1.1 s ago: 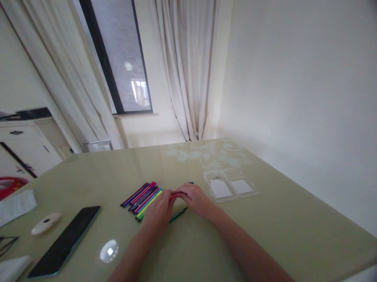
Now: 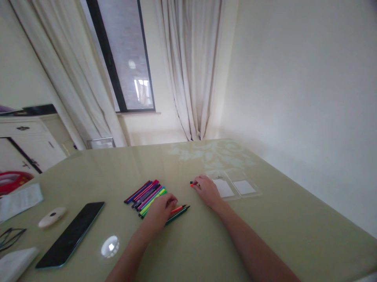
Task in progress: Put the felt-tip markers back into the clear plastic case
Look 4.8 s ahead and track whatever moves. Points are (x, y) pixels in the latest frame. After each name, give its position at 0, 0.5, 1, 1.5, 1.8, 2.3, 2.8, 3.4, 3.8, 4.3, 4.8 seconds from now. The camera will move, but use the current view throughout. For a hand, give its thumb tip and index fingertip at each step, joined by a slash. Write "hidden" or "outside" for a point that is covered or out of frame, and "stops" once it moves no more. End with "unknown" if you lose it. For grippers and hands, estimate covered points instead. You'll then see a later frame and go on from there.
dark green marker: (178, 215) (178, 215) (178, 215) (178, 215) (178, 215) (185, 210) (183, 224) stops
bright green marker: hidden (165, 196) (175, 196) (170, 197) (168, 194) (176, 208) (175, 212) stops
yellow marker: (150, 204) (150, 204) (150, 204) (150, 204) (150, 204) (150, 204) (160, 193) (173, 198) (168, 195) (171, 211) (171, 211)
light blue marker: (151, 201) (151, 201) (151, 201) (151, 201) (151, 201) (151, 201) (151, 201) (151, 201) (151, 201) (157, 193) (173, 195)
bright green marker cap: hidden (168, 194) (181, 194) (184, 186) (196, 175) (192, 179) stops
yellow marker cap: (163, 191) (163, 191) (163, 191) (163, 191) (163, 191) (163, 191) (164, 191) (178, 196) (193, 184) stops
light blue marker cap: hidden hidden hidden hidden hidden hidden hidden (163, 188) (163, 188) (163, 188) (177, 186)
left hand: (174, 199)/(176, 204) (163, 199)/(162, 199) (177, 196)/(178, 196) (177, 194)/(172, 192) (173, 197)/(170, 192) (182, 216)/(180, 206) (157, 197)/(157, 197) (177, 195)/(176, 194) (174, 198)/(172, 191) (156, 195)/(156, 194) (176, 196)/(178, 197)
right hand: (195, 184)/(194, 186) (189, 186)/(188, 187) (180, 194)/(177, 194) (187, 184)/(184, 185) (199, 175)/(195, 174) (197, 180)/(194, 180) (197, 180)/(194, 181) (180, 196)/(176, 194) (196, 183)/(194, 184) (196, 184)/(195, 186) (179, 196)/(176, 194)

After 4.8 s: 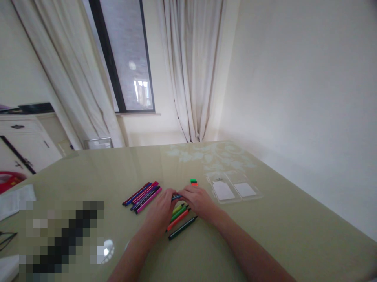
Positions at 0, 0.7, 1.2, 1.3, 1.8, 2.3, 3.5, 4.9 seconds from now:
light blue marker: (176, 197) (173, 208) (170, 212) stops
orchid purple marker: (149, 201) (149, 201) (158, 193) (159, 194) (160, 195) (175, 192) (168, 210) (168, 210)
black marker: (147, 199) (147, 199) (147, 199) (147, 199) (147, 199) (147, 199) (147, 199) (179, 195)
light blue marker cap: (177, 188) (195, 185) (194, 178) stops
orchid purple marker cap: hidden hidden (162, 191) (163, 191) (163, 192) (181, 190) (194, 179) (192, 180)
left hand: (177, 198)/(178, 199) (170, 198)/(170, 202) (156, 196)/(155, 194) (156, 196)/(156, 195) (157, 196)/(157, 196) (173, 193)/(175, 194) (166, 195)/(167, 196) (175, 196)/(177, 195)
right hand: (180, 198)/(176, 196) (197, 184)/(194, 185) (198, 181)/(193, 179) (198, 181)/(193, 180) (199, 182)/(193, 180) (181, 191)/(178, 188) (196, 179)/(193, 181) (188, 192)/(184, 189)

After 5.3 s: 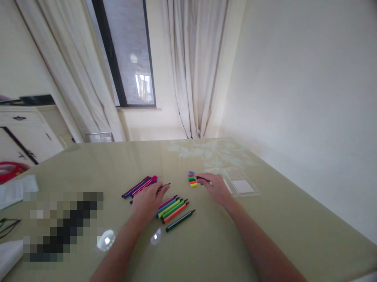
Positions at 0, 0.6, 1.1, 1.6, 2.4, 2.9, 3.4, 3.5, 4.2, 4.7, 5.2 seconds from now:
black marker: (163, 187) (162, 201) stops
dark violet marker: (141, 193) (147, 189) (151, 185) (166, 183) (161, 188) (159, 199) stops
magenta marker: (145, 187) (145, 187) (145, 187) (145, 187) (145, 187) (150, 183) (177, 190) (177, 192) (157, 197) stops
red marker: (143, 186) (143, 186) (143, 186) (143, 186) (143, 186) (143, 186) (143, 186) (143, 186) (151, 180) (157, 180) (177, 195)
dark violet marker cap: hidden hidden (155, 182) (170, 180) (202, 175) (202, 182) stops
magenta marker cap: hidden hidden hidden hidden (155, 179) (155, 179) (183, 188) (185, 191) (202, 176) (200, 179) (200, 179)
red marker cap: hidden hidden hidden hidden hidden hidden (153, 178) (153, 178) (154, 178) (162, 175) (182, 195)
left hand: (168, 187)/(164, 193) (155, 189)/(156, 191) (148, 189)/(146, 189) (161, 187)/(165, 184) (161, 190)/(161, 187) (145, 188)/(144, 187) (175, 192)/(176, 190) (178, 194)/(178, 191) (153, 186)/(151, 191) (152, 185)/(152, 186) (182, 197)/(175, 200)
right hand: (198, 180)/(192, 178) (203, 183)/(199, 183) (203, 183)/(199, 183) (201, 183)/(198, 182) (203, 177)/(198, 175) (205, 178)/(201, 180) (184, 189)/(179, 188) (182, 191)/(177, 191) (205, 177)/(200, 178) (203, 177)/(197, 174) (182, 196)/(176, 193)

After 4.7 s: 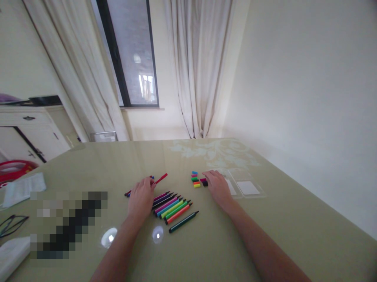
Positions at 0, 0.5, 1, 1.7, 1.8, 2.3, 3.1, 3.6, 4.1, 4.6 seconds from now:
red marker: (160, 179) (180, 196) (163, 190) (159, 194) (159, 194) (159, 194) (159, 194) (159, 194) (159, 194) hidden
dark blue marker: (140, 187) (140, 187) (140, 187) (152, 186) (156, 181) (177, 192) (150, 192) stops
brown marker: (139, 184) (139, 184) (139, 184) (139, 184) (139, 184) (139, 184) (145, 179) (144, 181) (153, 177) (179, 189)
red marker cap: (165, 175) (185, 195) (205, 173) (202, 178) stops
dark blue marker cap: hidden (152, 178) (152, 178) (156, 184) (160, 178) (183, 191) (204, 175) (201, 176) stops
brown marker cap: hidden hidden hidden hidden hidden (149, 177) (150, 177) (149, 177) (161, 173) (186, 188)
left hand: (155, 184)/(155, 186) (185, 197)/(178, 200) (165, 187)/(160, 192) (147, 187)/(146, 187) (153, 185)/(153, 185) (181, 194)/(175, 197) (150, 184)/(146, 184) (141, 184)/(140, 184) (149, 181)/(151, 180) (180, 192)/(181, 195)
right hand: (206, 177)/(200, 174) (185, 196)/(179, 194) (208, 175)/(202, 175) (206, 177)/(202, 175) (201, 177)/(197, 173) (186, 192)/(180, 189) (207, 176)/(204, 176) (207, 180)/(199, 176) (203, 177)/(198, 173) (188, 191)/(183, 189)

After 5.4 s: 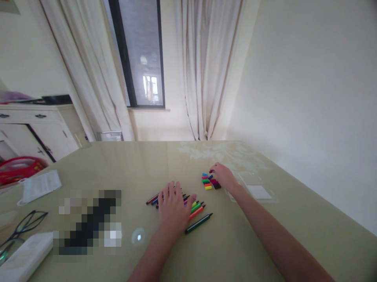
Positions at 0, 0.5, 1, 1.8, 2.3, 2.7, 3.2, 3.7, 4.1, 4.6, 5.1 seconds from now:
dark green marker: (199, 223) (197, 211) (187, 204) hidden hidden (186, 198) (189, 198) (190, 196) (192, 191) (194, 193) (195, 192)
orange marker: (196, 212) (195, 209) (186, 201) (183, 195) stops
bright green marker: (195, 208) (195, 206) (187, 198) (186, 193) (188, 192) (188, 183) stops
yellow marker: (190, 208) (192, 203) (183, 196) (180, 191) (181, 190) hidden hidden hidden (175, 192) stops
dark blue marker: (164, 196) (160, 198) (156, 193) (160, 185) stops
brown marker: (153, 198) (156, 196) (153, 191) (152, 185) (153, 182) stops
dark green marker cap: (209, 184) (209, 184) (209, 184) (209, 184) (209, 184) (209, 184) (201, 183) (197, 179) (210, 184) stops
black marker cap: (217, 187) (217, 187) (216, 187) (210, 189) stops
clear plastic case: (247, 188) (249, 188) (243, 188) (235, 186) (240, 187) stops
left hand: (192, 195)/(179, 185) (203, 211)/(186, 185) (187, 201)/(172, 182) (184, 196)/(168, 179) (184, 197)/(171, 179) (184, 197)/(182, 195) (187, 197)/(186, 197) (187, 196)/(186, 197) (190, 193)/(192, 191) (194, 197)/(195, 194) (194, 197)/(195, 195)
right hand: (214, 173)/(210, 175) (231, 175)/(227, 174) (217, 187)/(218, 181) (212, 191)/(211, 185) (213, 189)/(215, 185) (213, 189)/(214, 180) (198, 187)/(199, 184) (196, 182)/(194, 182) (207, 188)/(203, 187) (208, 188)/(205, 186) (207, 191)/(205, 188)

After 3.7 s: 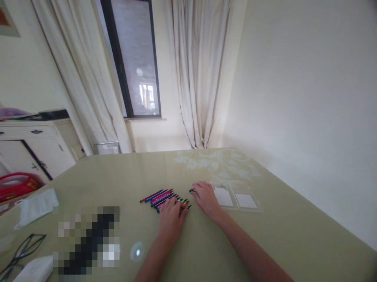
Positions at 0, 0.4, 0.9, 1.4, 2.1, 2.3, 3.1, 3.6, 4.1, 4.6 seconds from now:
dark green marker: (186, 208) (187, 204) (188, 207) (190, 206) (195, 209) (195, 209) (196, 218) (206, 232) (206, 236) (206, 236)
dark green marker cap: (192, 191) (203, 197) (204, 197) (205, 199) (207, 205) (206, 206) (204, 215) (216, 232) (217, 237) (217, 237)
left hand: (184, 208)/(183, 208) (186, 205)/(188, 203) (190, 209)/(191, 205) (190, 209)/(192, 207) (194, 212)/(195, 211) (194, 213)/(195, 213) (194, 224)/(200, 219) (203, 240)/(214, 236) (206, 228)/(208, 231) (181, 210)/(181, 209)
right hand: (192, 193)/(191, 192) (202, 199)/(198, 199) (203, 200)/(200, 197) (203, 203)/(201, 200) (200, 209)/(199, 207) (200, 210)/(198, 207) (202, 200)/(197, 196) (201, 202)/(198, 202) stops

